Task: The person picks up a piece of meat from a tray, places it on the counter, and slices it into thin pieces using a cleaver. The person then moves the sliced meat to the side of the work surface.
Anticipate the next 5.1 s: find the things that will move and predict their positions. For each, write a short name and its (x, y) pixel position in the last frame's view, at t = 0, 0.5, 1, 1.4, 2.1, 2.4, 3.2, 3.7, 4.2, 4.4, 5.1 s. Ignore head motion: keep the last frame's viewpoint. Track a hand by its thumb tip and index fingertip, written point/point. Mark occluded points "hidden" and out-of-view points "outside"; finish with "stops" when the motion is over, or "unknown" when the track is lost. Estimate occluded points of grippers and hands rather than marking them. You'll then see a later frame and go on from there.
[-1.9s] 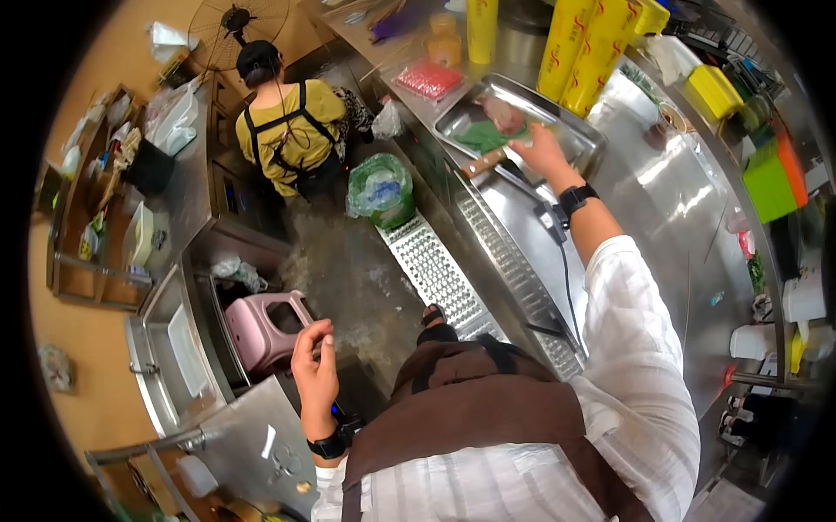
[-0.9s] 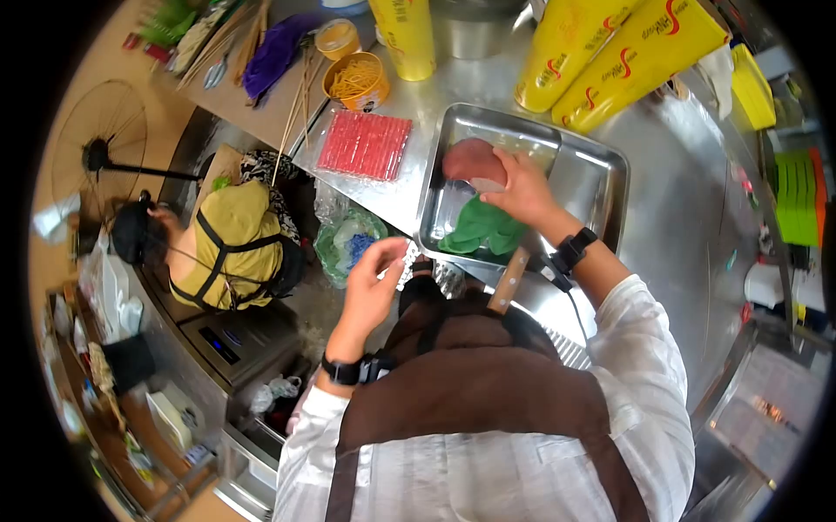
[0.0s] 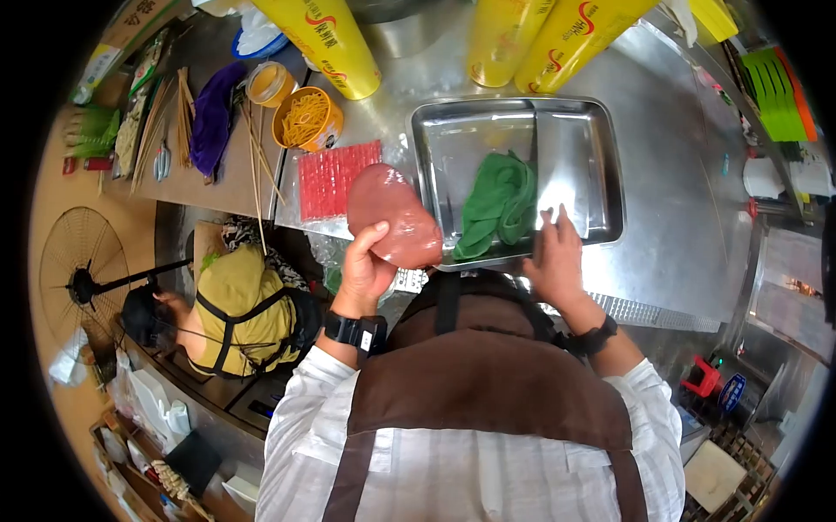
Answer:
reddish-brown piece of meat: (393, 215) (414, 215) (394, 245) (420, 241) (395, 272) (390, 265) (484, 216) (483, 197) (497, 210) (495, 208) (488, 214)
stainless steel tray: (519, 180) (519, 180) (543, 186) (618, 203) (629, 211) stops
green cloth: (498, 204) (498, 204) (498, 204) (498, 204) (614, 192) (597, 164) (608, 184) stops
steel cleaver: (562, 176) (617, 195) (617, 195) (617, 195) hidden hidden (687, 229) (697, 227) (701, 213) (684, 194) (608, 179)
left hand: (382, 224)/(389, 200) (409, 226)/(407, 196) (383, 252)/(382, 225) (415, 246)/(418, 226) (406, 273)/(407, 246) (398, 264)/(393, 237) (483, 232)/(474, 199) (476, 221)/(469, 177) (482, 253)/(479, 201) (481, 249)/(481, 201) (478, 246)/(472, 201)
right hand: (533, 259)/(546, 213) (556, 263)/(558, 232) (547, 270)/(557, 264) (613, 277)/(623, 257) (623, 170)/(631, 149) (592, 177)/(590, 145) (663, 275)/(680, 269) (672, 277)/(680, 268) (679, 277)/(685, 270) (665, 270)/(668, 257) (611, 254)/(610, 241)

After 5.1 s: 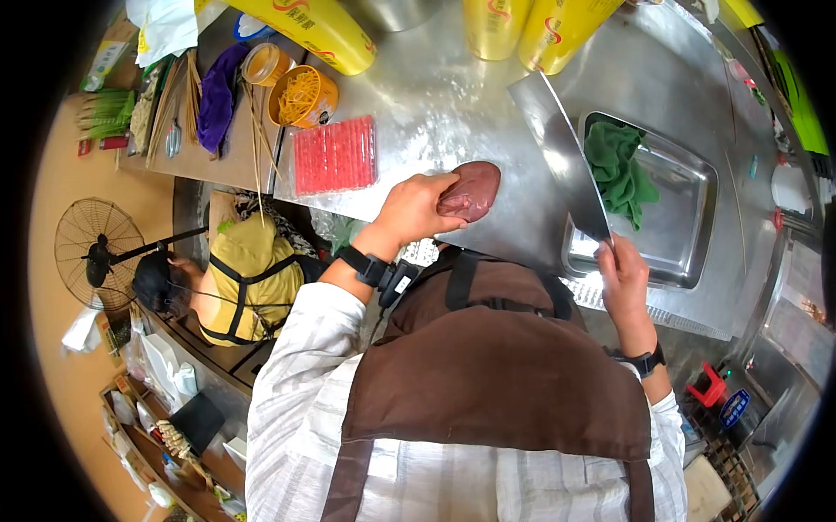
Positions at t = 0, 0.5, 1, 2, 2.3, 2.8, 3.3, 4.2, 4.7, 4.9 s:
reddish-brown piece of meat: (469, 192) (449, 149) (464, 171) (460, 163) (461, 164) (461, 154) (462, 149) (466, 161) stops
steel cleaver: (562, 157) (561, 162) (474, 154) (465, 146) (464, 147) (467, 146) (467, 144) (476, 144) (470, 146) (471, 149)
left hand: (459, 225)/(455, 178) (453, 173)/(421, 128) (466, 198)/(465, 159) (460, 190)/(458, 153) (460, 190)/(459, 152) (462, 187)/(455, 148) (467, 179)/(461, 142) (465, 199)/(452, 153) (463, 187)/(457, 146) (465, 188)/(458, 146)
right hand: (603, 246)/(603, 231) (599, 252)/(600, 236) (552, 225)/(548, 203) (545, 198)/(535, 176) (549, 203)/(538, 179) (556, 199)/(544, 176) (558, 195)/(545, 174) (568, 205)/(555, 177) stops

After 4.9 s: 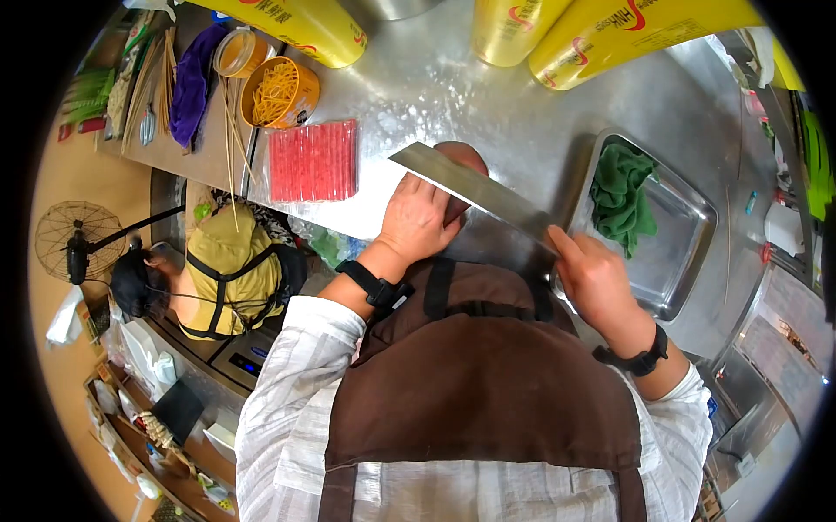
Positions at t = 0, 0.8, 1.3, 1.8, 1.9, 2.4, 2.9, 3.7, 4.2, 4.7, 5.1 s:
reddish-brown piece of meat: (457, 184) (445, 187) (436, 189) (445, 203) (442, 203) (452, 216) (454, 208) (461, 197) (463, 194) (462, 200) (468, 194)
steel cleaver: (470, 187) (512, 181) (526, 200) (521, 217) (510, 222) (463, 230) (463, 228) (464, 217) (459, 213) (486, 195) (521, 168)
left hand: (456, 217)/(454, 172) (441, 233)/(411, 174) (414, 216)/(411, 180) (423, 242)/(418, 207) (419, 244)/(420, 217) (426, 256)/(429, 233) (430, 246)/(432, 220) (446, 233)/(454, 216) (442, 234)/(455, 215) (443, 229)/(458, 193) (457, 238)/(461, 176)
right hand: (563, 261)/(555, 232) (568, 261)/(563, 236) (570, 284)/(569, 261) (560, 309)/(562, 288) (555, 313)/(557, 292) (542, 309)/(536, 290) (541, 309)/(537, 288) (550, 283)/(540, 257) (547, 273)/(539, 250) (563, 260)/(555, 236) (580, 251)/(577, 231)

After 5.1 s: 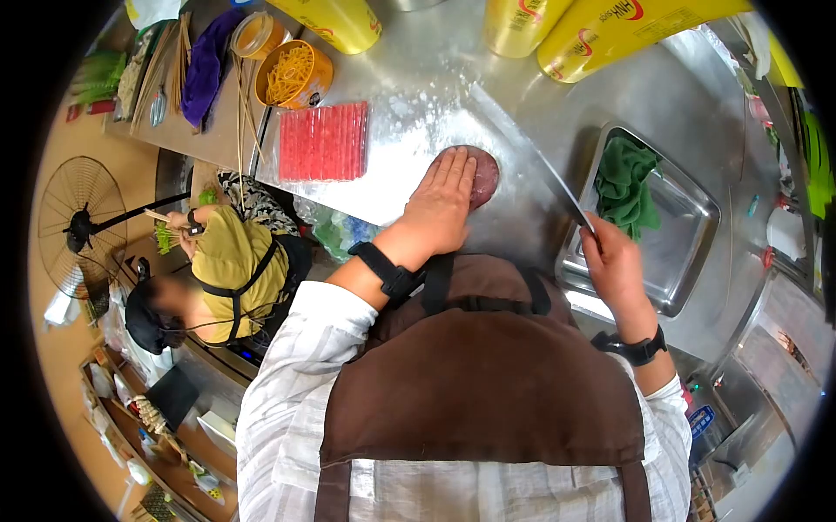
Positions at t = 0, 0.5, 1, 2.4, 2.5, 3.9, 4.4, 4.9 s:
reddish-brown piece of meat: (475, 177) (478, 176) (451, 186) (472, 183) (473, 181) (449, 188) stops
steel cleaver: (529, 153) (543, 157) (549, 167) (473, 187) stops
left hand: (463, 222)/(470, 160) (482, 201)/(471, 142) (493, 262)/(504, 259) (454, 211)/(471, 193) (452, 212)/(470, 195) (418, 167)/(428, 153) (425, 156)/(423, 158) (428, 161)/(434, 156)
right hand: (585, 236)/(582, 215) (588, 244)/(590, 225) (588, 253)/(589, 239) (554, 257)/(551, 242) (557, 257)/(552, 239) (551, 233)/(542, 228) (543, 231)/(545, 233) (542, 229)/(537, 226)

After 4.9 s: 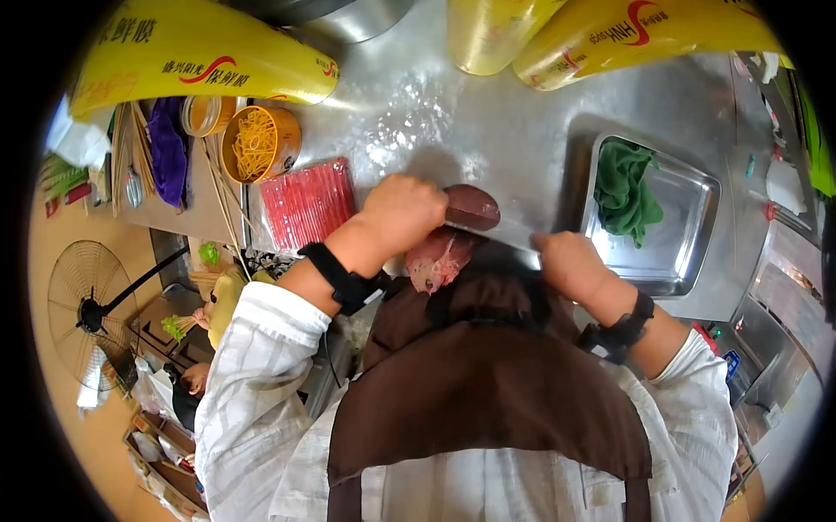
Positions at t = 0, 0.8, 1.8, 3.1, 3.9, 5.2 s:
reddish-brown piece of meat: (447, 243) (449, 216) (455, 215) (429, 257) (429, 257) (451, 231)
steel cleaver: (473, 228) (454, 237) (450, 229) (455, 231) (457, 229) (460, 202)
left hand: (421, 215)/(426, 206) (444, 273)/(453, 249) (453, 264)/(463, 240) (398, 221)/(399, 220) (392, 221)/(407, 204) (436, 271)/(446, 234)

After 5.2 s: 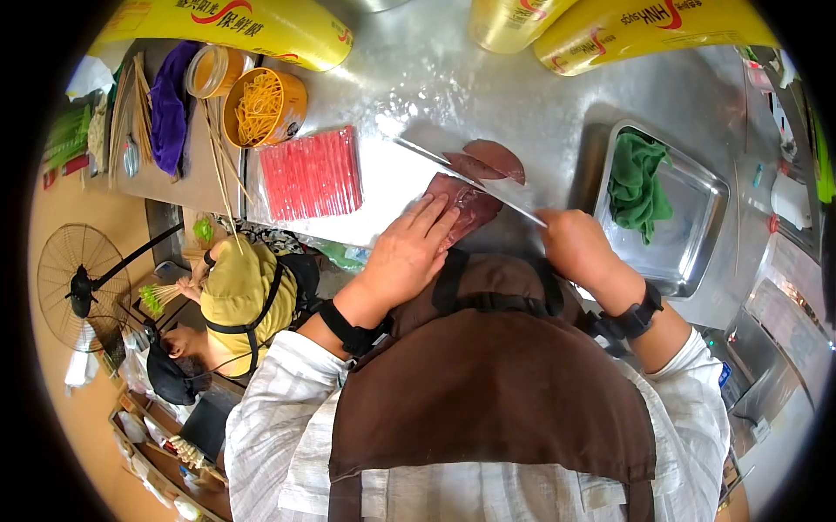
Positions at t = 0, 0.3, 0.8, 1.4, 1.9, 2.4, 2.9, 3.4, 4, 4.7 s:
reddish-brown piece of meat: (460, 207) (462, 217) (465, 191) stops
steel cleaver: (470, 180) (464, 189) (463, 211) (458, 210) (458, 209) (455, 206) (446, 201) (428, 188) (452, 212) (449, 208)
left hand: (442, 250)/(455, 210) (447, 254)/(455, 216) (463, 241)/(464, 214) stops
right hand: (549, 231)/(543, 222) (561, 245)/(553, 228) (566, 262)/(564, 251) (562, 255)/(561, 247) (564, 256)/(561, 244) (559, 248)/(557, 238) (545, 239)/(548, 235) (524, 218)/(523, 215) (563, 267)/(556, 252) (551, 247)/(552, 242)

